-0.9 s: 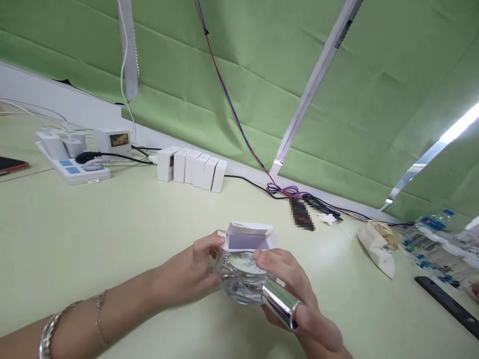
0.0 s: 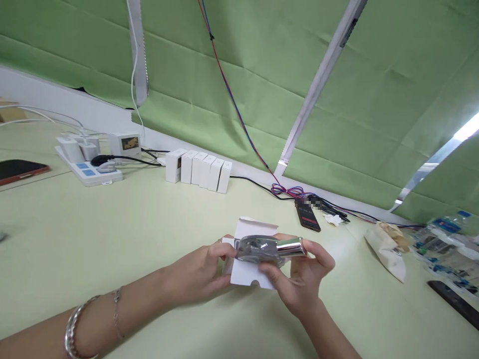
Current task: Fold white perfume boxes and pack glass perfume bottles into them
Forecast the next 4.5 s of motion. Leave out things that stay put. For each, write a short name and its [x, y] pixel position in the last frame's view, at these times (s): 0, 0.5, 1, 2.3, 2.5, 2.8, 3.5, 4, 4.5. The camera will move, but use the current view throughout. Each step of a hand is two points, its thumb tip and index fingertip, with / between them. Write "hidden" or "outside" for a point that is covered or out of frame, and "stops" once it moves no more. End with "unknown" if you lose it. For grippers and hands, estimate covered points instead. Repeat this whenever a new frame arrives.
glass perfume bottle with silver cap: [265, 249] [258, 250] [251, 247] [243, 238] [244, 239] [244, 240] [243, 239] [245, 240] hidden
white perfume box with flaps: [252, 263] [251, 263] [251, 258] [244, 247] stops
left hand: [232, 274]/[236, 259] [233, 275]/[237, 258] [234, 269]/[234, 248] [222, 251]/[233, 248] [223, 252]/[235, 253] [223, 252]/[237, 253] [221, 252]/[235, 255] [221, 253]/[232, 257] [224, 255]/[235, 242]
right hand: [269, 262]/[302, 249] [267, 263]/[277, 239] [257, 276]/[260, 239] [261, 256]/[272, 232] stops

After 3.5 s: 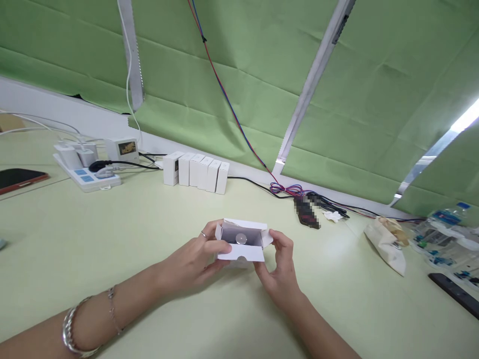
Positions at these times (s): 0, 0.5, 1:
left hand: [220, 252]/[232, 254] [219, 253]/[230, 257] [222, 255]/[232, 242]

